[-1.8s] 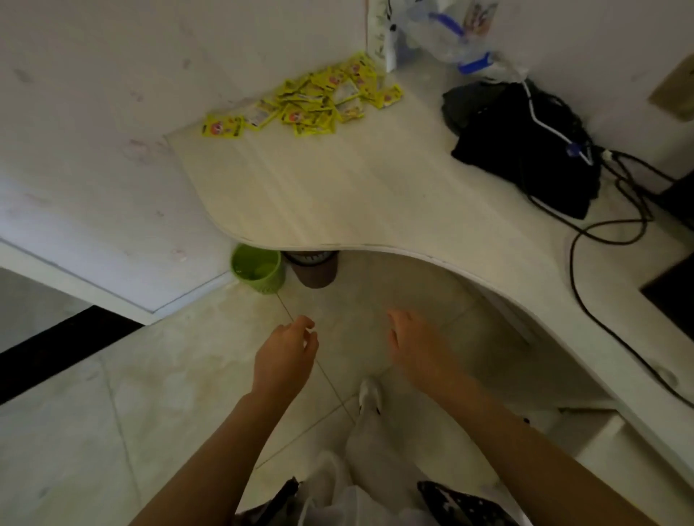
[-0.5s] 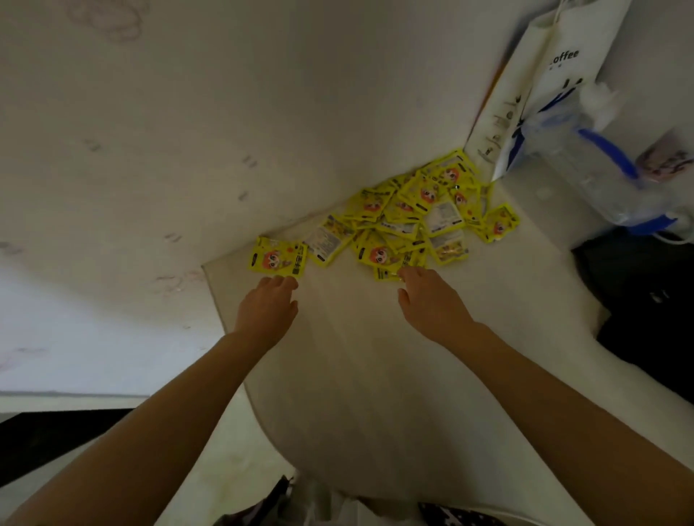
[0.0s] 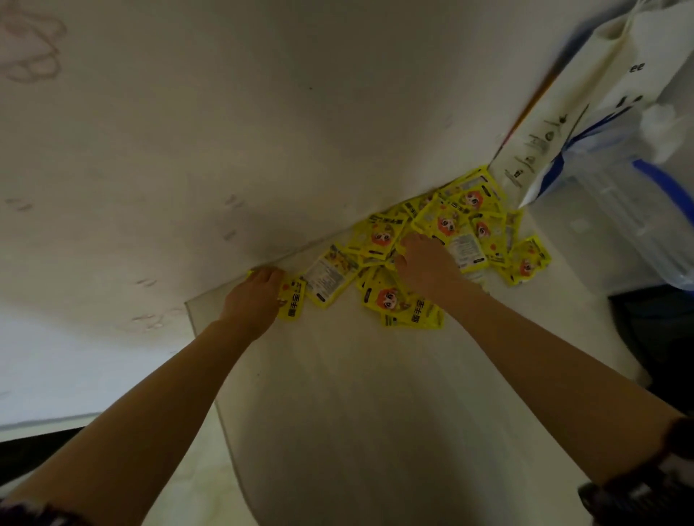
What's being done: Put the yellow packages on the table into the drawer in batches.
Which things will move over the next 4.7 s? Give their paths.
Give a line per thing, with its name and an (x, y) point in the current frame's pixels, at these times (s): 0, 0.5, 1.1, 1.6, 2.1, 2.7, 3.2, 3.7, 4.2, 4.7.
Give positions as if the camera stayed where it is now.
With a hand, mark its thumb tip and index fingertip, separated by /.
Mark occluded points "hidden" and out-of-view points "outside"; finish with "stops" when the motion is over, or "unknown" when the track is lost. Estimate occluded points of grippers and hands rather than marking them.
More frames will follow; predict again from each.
bunch of yellow packets: (281, 295) (279, 301) (286, 316) (333, 274) (330, 274) (331, 277) (331, 278) (332, 281) (335, 258) (404, 233)
bunch of yellow packets: (380, 234) (379, 233) (388, 246) (458, 226) (452, 214) (442, 214) (440, 210) (459, 214) (501, 234) (490, 247)
left hand: (283, 300)/(280, 271) (282, 306)/(276, 276) (282, 315)/(275, 305) (335, 271)/(324, 263) (328, 269)/(316, 249) (328, 277)/(322, 261) (327, 278)/(323, 269) (333, 278)/(325, 269) (335, 257)/(325, 243) (416, 235)/(407, 226)
right hand: (396, 252)/(407, 244) (366, 232)/(405, 227) (392, 248)/(401, 243) (456, 233)/(463, 239) (453, 222)/(455, 221) (450, 218)/(460, 215) (438, 211)/(447, 214) (455, 219)/(474, 220) (503, 229)/(506, 219) (487, 247)/(491, 238)

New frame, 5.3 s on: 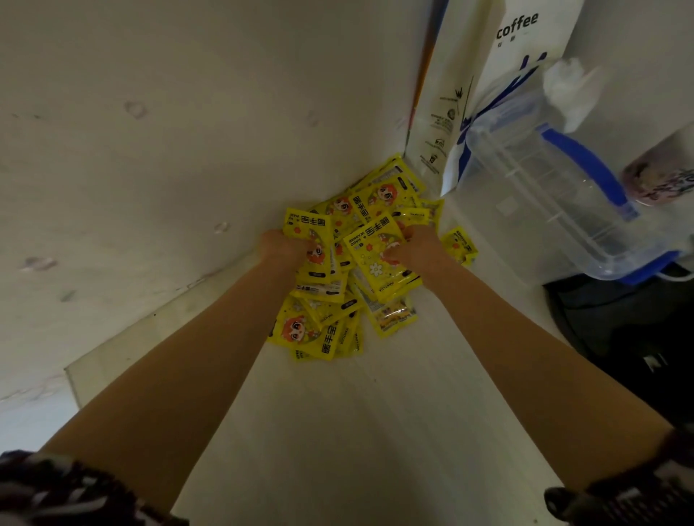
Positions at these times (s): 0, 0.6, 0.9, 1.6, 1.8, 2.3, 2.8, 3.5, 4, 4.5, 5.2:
bunch of yellow packets: (309, 248) (301, 286) (301, 337) outside outside outside outside outside outside outside outside
bunch of yellow packets: (385, 255) (411, 298) (429, 343) outside outside outside outside outside outside outside outside
left hand: (319, 245)/(310, 239) (309, 286)/(301, 277) (305, 339)/(298, 323) outside outside outside outside outside outside outside outside
right hand: (382, 255)/(390, 237) (406, 301)/(412, 292) (427, 340)/(428, 336) outside outside outside outside outside outside outside outside

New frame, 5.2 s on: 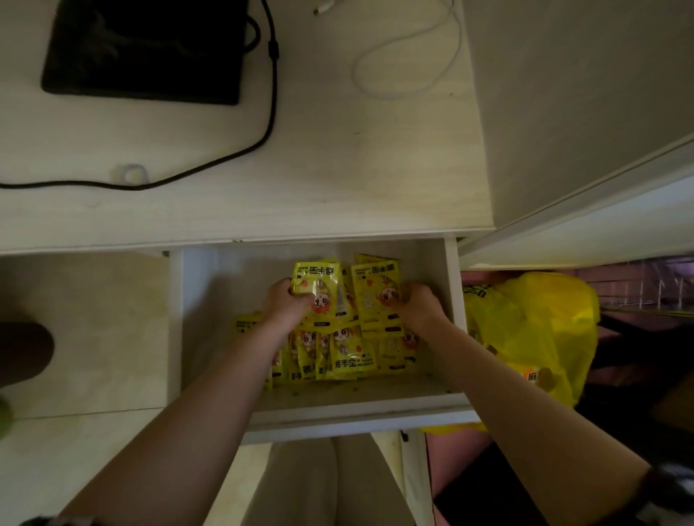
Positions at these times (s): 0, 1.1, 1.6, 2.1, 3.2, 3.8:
bunch of yellow packets: (322, 295) (300, 292) (300, 292) hidden hidden hidden
left hand: (315, 293)/(309, 287) (102, 476)/(104, 450) outside outside outside outside
right hand: (384, 296)/(392, 295) (204, 399)/(206, 375) outside outside outside outside

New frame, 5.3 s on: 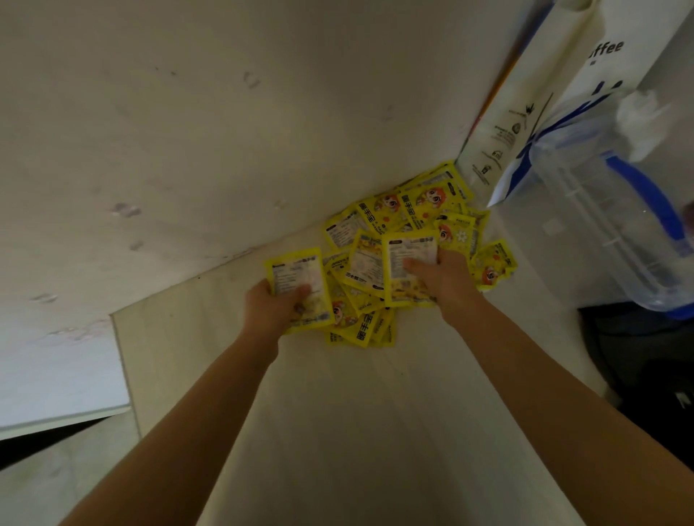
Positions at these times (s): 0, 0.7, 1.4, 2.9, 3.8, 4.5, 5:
bunch of yellow packets: (299, 289) (323, 314) (287, 320) (329, 324) (317, 405) (319, 509) outside
bunch of yellow packets: (411, 267) (385, 266) (411, 270) (386, 284) (445, 386) outside outside
left hand: (307, 287)/(299, 287) (326, 310)/(321, 313) (292, 318)/(283, 306) (335, 323)/(327, 312) (323, 417)/(324, 394) outside/(327, 511) outside
right hand: (405, 262)/(409, 254) (381, 258)/(383, 252) (407, 263)/(417, 256) (382, 279)/(382, 274) (456, 394)/(446, 384) outside outside

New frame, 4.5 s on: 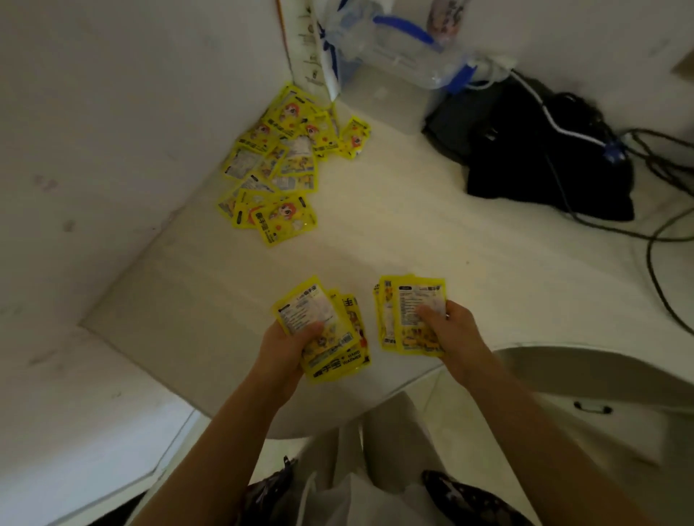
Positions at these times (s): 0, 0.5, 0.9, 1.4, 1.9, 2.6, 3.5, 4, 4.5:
bunch of yellow packets: (322, 329) (438, 406) outside outside outside outside outside outside outside
bunch of yellow packets: (414, 314) (540, 441) outside outside outside outside outside outside outside
left hand: (323, 327)/(322, 312) (439, 405)/(440, 382) outside outside outside outside outside outside outside
right hand: (419, 308)/(414, 303) (547, 439)/(542, 429) outside outside outside outside outside outside outside

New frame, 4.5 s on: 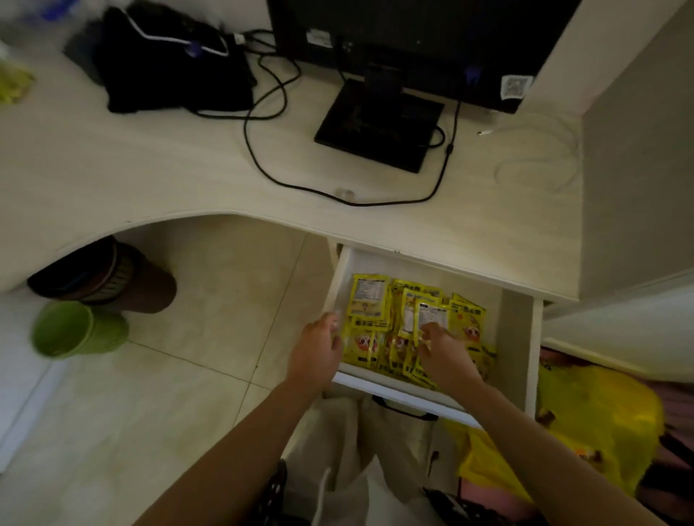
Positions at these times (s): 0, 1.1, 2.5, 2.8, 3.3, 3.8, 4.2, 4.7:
bunch of yellow packets: outside outside outside outside outside outside (7, 132) outside
left hand: (338, 334)/(339, 315) outside outside outside outside outside outside outside
right hand: (422, 342)/(421, 329) (78, 282)/(89, 275) outside outside outside outside outside outside

